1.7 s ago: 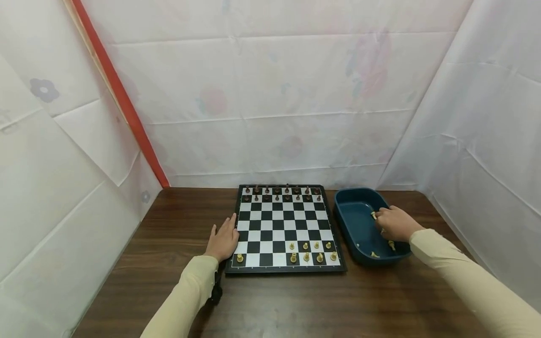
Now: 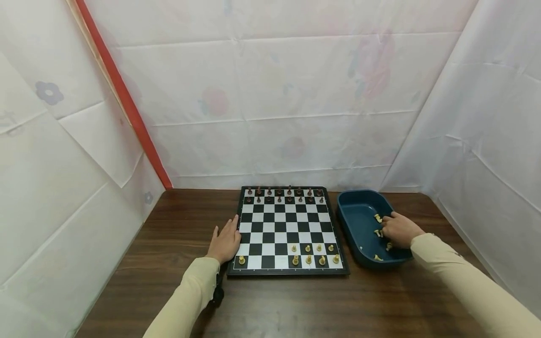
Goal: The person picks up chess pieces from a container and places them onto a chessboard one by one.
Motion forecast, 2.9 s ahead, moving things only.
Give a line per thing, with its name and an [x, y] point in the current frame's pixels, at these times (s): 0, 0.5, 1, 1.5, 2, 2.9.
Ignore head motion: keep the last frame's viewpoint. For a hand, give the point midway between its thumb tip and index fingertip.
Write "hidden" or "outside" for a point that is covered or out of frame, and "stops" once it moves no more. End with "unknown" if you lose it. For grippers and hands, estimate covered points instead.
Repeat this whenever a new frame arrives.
cream chess bishop: hidden hidden hidden hidden [366, 233] [329, 223]
right hand: [382, 239] [385, 241] [383, 240] [378, 235] [364, 232] [321, 230]

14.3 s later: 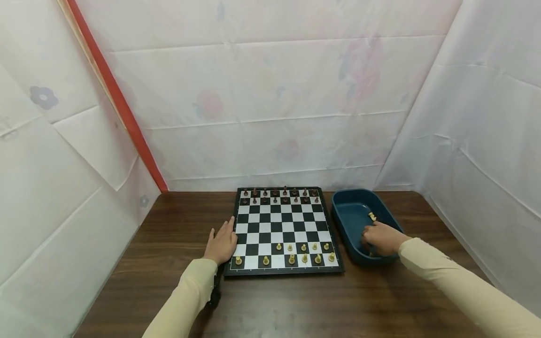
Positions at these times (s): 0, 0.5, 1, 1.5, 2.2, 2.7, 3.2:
cream chess queen: [372, 254] [370, 253] [371, 250] [371, 250] [369, 243] [354, 228] [338, 221]
right hand: [365, 252] [363, 253] [367, 249] [371, 254] [364, 241] [350, 229] [333, 221]

